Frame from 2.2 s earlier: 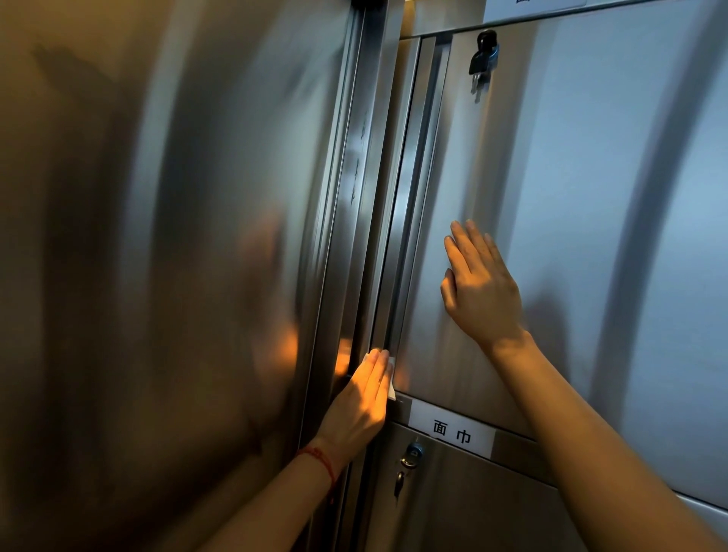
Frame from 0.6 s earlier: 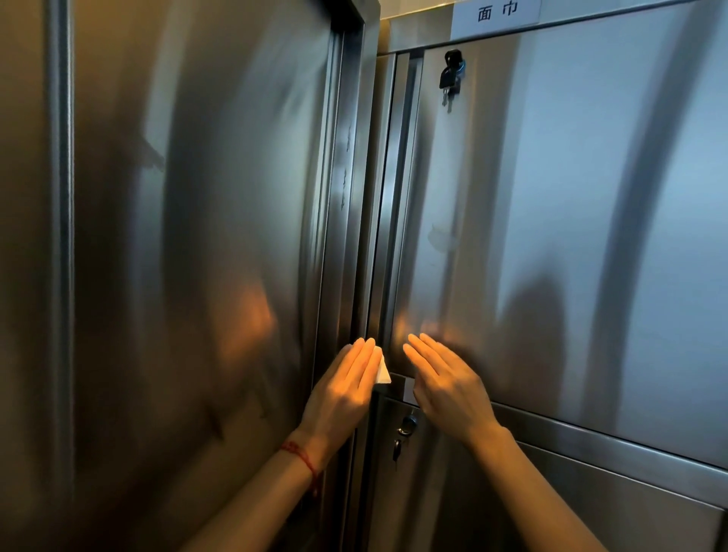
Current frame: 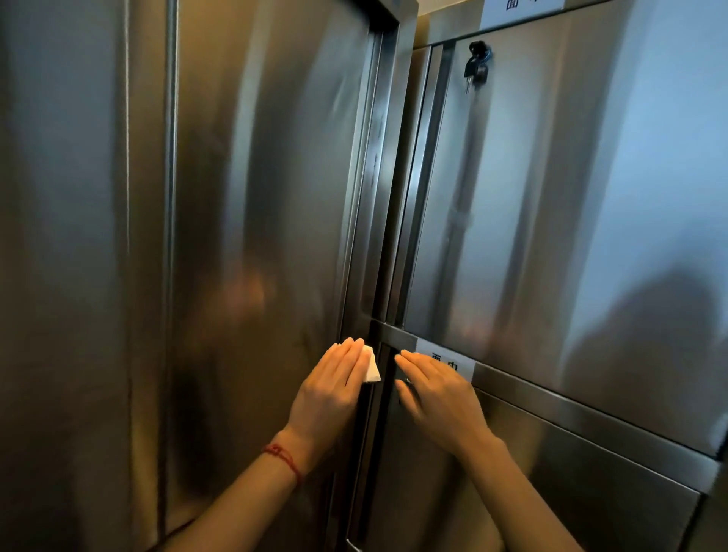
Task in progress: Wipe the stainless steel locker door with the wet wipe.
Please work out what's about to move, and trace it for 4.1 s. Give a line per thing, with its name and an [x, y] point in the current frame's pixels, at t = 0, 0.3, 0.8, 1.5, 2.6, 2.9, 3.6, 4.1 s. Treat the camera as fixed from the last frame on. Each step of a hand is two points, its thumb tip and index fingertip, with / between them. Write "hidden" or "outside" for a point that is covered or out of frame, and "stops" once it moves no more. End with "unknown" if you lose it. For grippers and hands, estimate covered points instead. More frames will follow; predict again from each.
white wet wipe: [371, 365] [328, 396] [202, 455] outside hidden hidden hidden hidden
left hand: [355, 371]/[364, 351] [308, 429]/[322, 387] [175, 523]/[182, 448] outside unknown
right hand: [396, 390]/[398, 359] [359, 417]/[362, 383] [231, 489]/[240, 441] outside unknown

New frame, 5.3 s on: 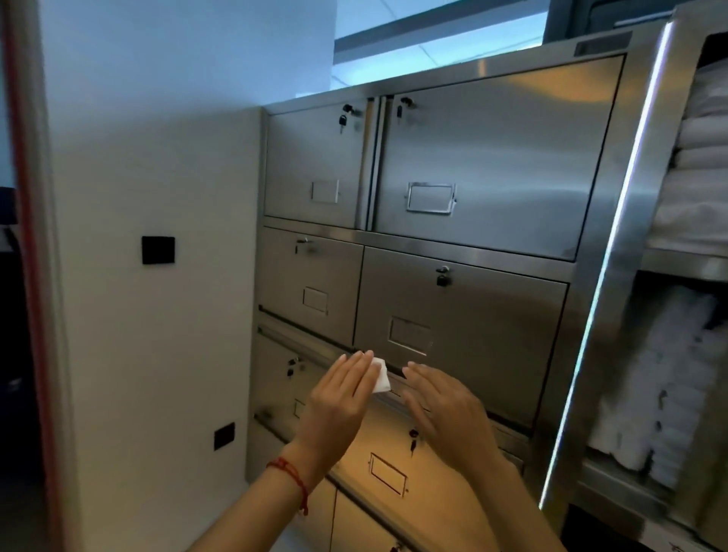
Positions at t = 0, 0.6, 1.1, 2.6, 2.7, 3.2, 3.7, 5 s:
white wet wipe: [380, 377] [295, 311] [302, 297] [324, 260] [325, 259] [337, 245] [346, 216] [365, 164]
left hand: [365, 412]/[374, 371] [279, 331]/[286, 304] [288, 313]/[297, 290] [323, 266]/[325, 250] [325, 266]/[327, 249] [335, 245]/[339, 235] [344, 221]/[345, 209] [356, 182]/[360, 168]
right hand: [401, 394]/[403, 376] [306, 328]/[308, 307] [309, 303]/[311, 288] [322, 258]/[327, 250] [323, 256]/[328, 249] [340, 245]/[338, 235] [348, 221]/[348, 212] [366, 170]/[367, 164]

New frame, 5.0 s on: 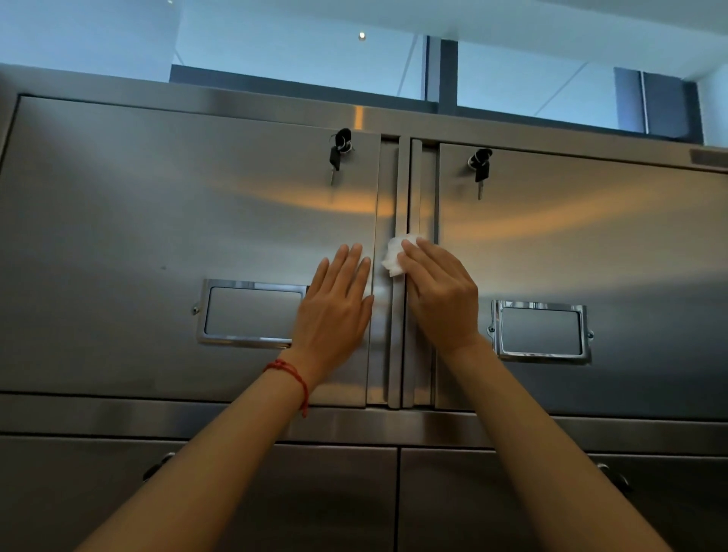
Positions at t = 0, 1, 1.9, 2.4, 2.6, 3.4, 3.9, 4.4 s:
white wet wipe: [398, 255] [396, 275] [398, 274] [399, 278] [399, 269] [398, 261] [398, 257] [398, 251]
right hand: [404, 268]/[405, 254] [412, 295]/[400, 274] [414, 301]/[403, 277] [414, 304]/[403, 280] [413, 294]/[402, 272] [410, 286]/[401, 264] [409, 284]/[400, 261] [412, 274]/[400, 252]

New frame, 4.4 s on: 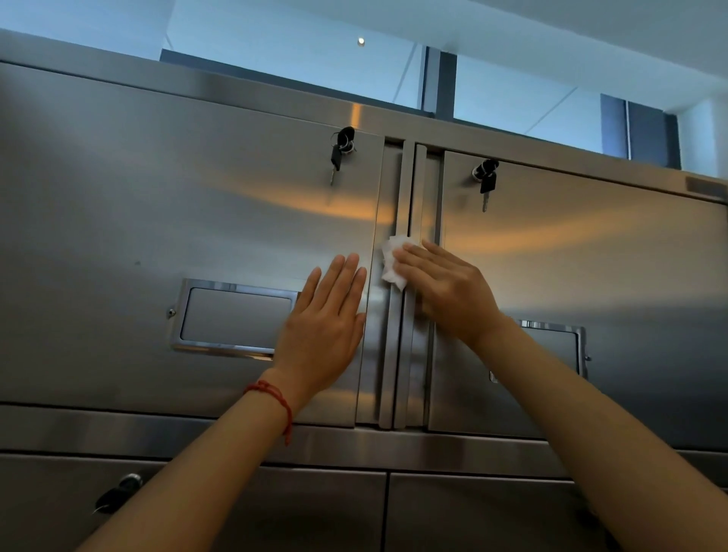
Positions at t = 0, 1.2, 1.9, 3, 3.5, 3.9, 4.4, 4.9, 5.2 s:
white wet wipe: [397, 261] [398, 240] [400, 209] [401, 191] [401, 199] [401, 202] [401, 210] [399, 220] [400, 206]
right hand: [410, 286]/[400, 262] [413, 268]/[401, 243] [415, 238]/[405, 214] [418, 217]/[407, 194] [415, 225]/[407, 202] [413, 231]/[406, 206] [413, 237]/[404, 214] [411, 248]/[404, 225] [414, 234]/[405, 211]

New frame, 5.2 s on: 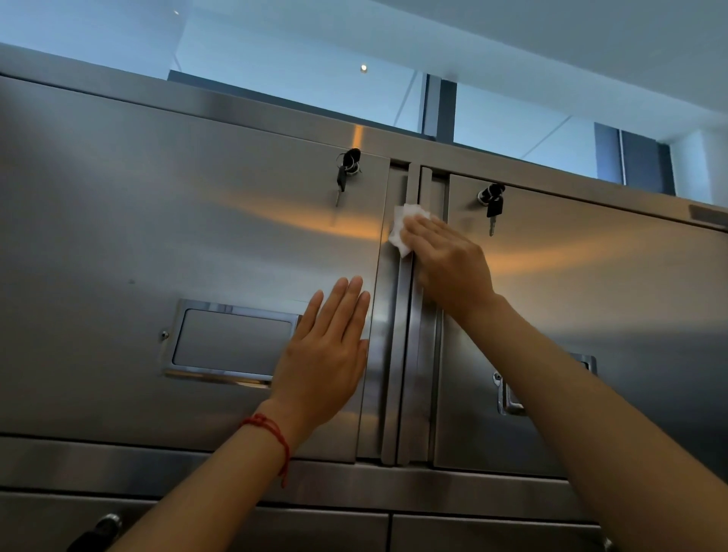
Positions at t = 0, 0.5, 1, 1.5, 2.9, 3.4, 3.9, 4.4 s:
white wet wipe: [405, 228] [406, 210] [409, 204] [410, 192] [398, 329] [397, 331] [398, 343] [396, 345]
right hand: [419, 256]/[410, 233] [422, 238]/[412, 217] [420, 234]/[412, 212] [424, 220]/[414, 199] [407, 362]/[400, 333] [411, 362]/[401, 336] [409, 366]/[401, 343] [414, 370]/[402, 345]

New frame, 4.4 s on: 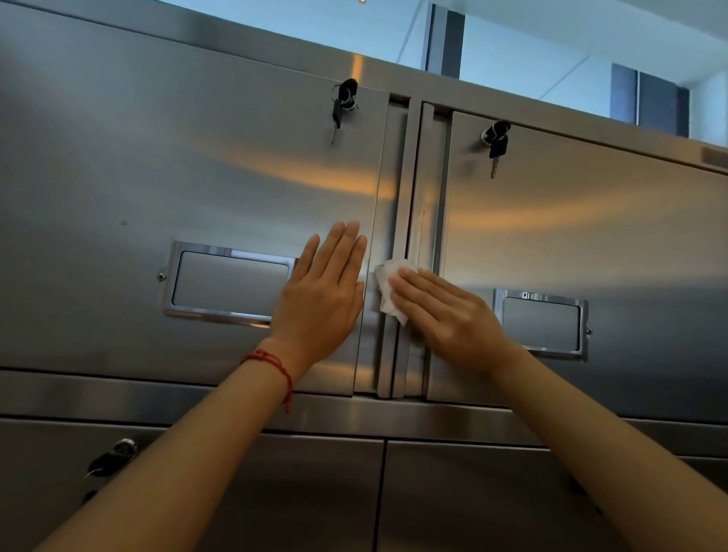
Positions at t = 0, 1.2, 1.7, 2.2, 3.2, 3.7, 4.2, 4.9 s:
white wet wipe: [392, 289] [391, 314] [390, 317] [389, 322] [385, 355] [384, 355] [384, 355] [384, 362]
right hand: [409, 314]/[398, 289] [403, 340]/[395, 315] [403, 343]/[394, 319] [399, 344]/[392, 323] [397, 374]/[386, 357] [399, 372]/[386, 356] [395, 377]/[384, 360] [399, 377]/[386, 363]

